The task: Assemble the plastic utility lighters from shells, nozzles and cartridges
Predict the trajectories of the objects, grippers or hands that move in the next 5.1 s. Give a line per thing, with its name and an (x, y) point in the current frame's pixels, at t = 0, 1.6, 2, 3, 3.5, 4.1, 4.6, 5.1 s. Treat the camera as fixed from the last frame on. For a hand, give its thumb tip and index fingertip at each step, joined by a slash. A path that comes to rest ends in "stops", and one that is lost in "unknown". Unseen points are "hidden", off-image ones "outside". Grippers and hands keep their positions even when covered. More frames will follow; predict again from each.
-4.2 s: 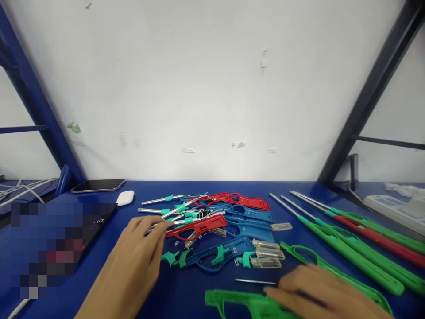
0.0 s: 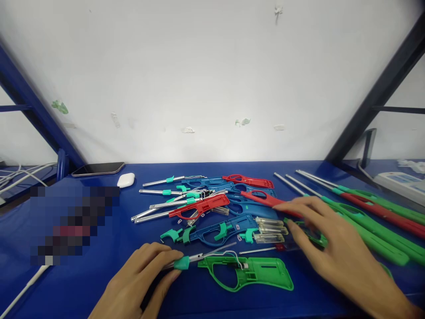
metal nozzle with teal collar and wires: (182, 262) (190, 264) (191, 268) (189, 260) (192, 260) (193, 268) (193, 270) (171, 271)
left hand: (180, 273)/(182, 255) (172, 271)/(193, 254) (180, 278)/(191, 259) (178, 272)/(184, 252) (181, 272)/(190, 254) (175, 277)/(194, 258) (161, 283)/(196, 262) unknown
right hand: (289, 224)/(274, 211) (262, 284)/(255, 258) (262, 284)/(254, 258) (261, 285)/(255, 266) (261, 293)/(253, 270) (260, 285)/(254, 274) (261, 285)/(255, 275) (262, 289)/(253, 270)

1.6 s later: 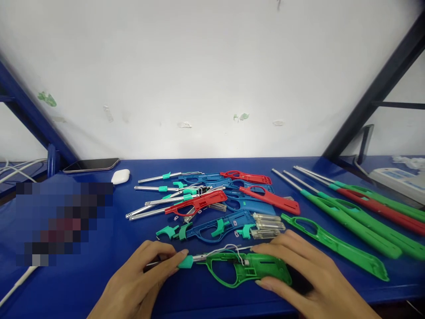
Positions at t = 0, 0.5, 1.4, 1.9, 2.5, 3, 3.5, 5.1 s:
metal nozzle with teal collar and wires: (186, 261) (187, 265) (184, 257) (188, 257) (189, 266) (189, 267) (166, 269) (166, 269)
left hand: (168, 268)/(189, 251) (176, 275)/(187, 256) (174, 270)/(180, 249) (176, 270)/(186, 251) (170, 275)/(191, 255) (156, 280)/(192, 259) unknown
right hand: (258, 279)/(252, 255) (258, 279)/(251, 254) (258, 280)/(252, 262) (257, 288)/(250, 266) (257, 280)/(251, 270) (257, 281)/(251, 270) (258, 285)/(249, 265) (257, 272)/(253, 275)

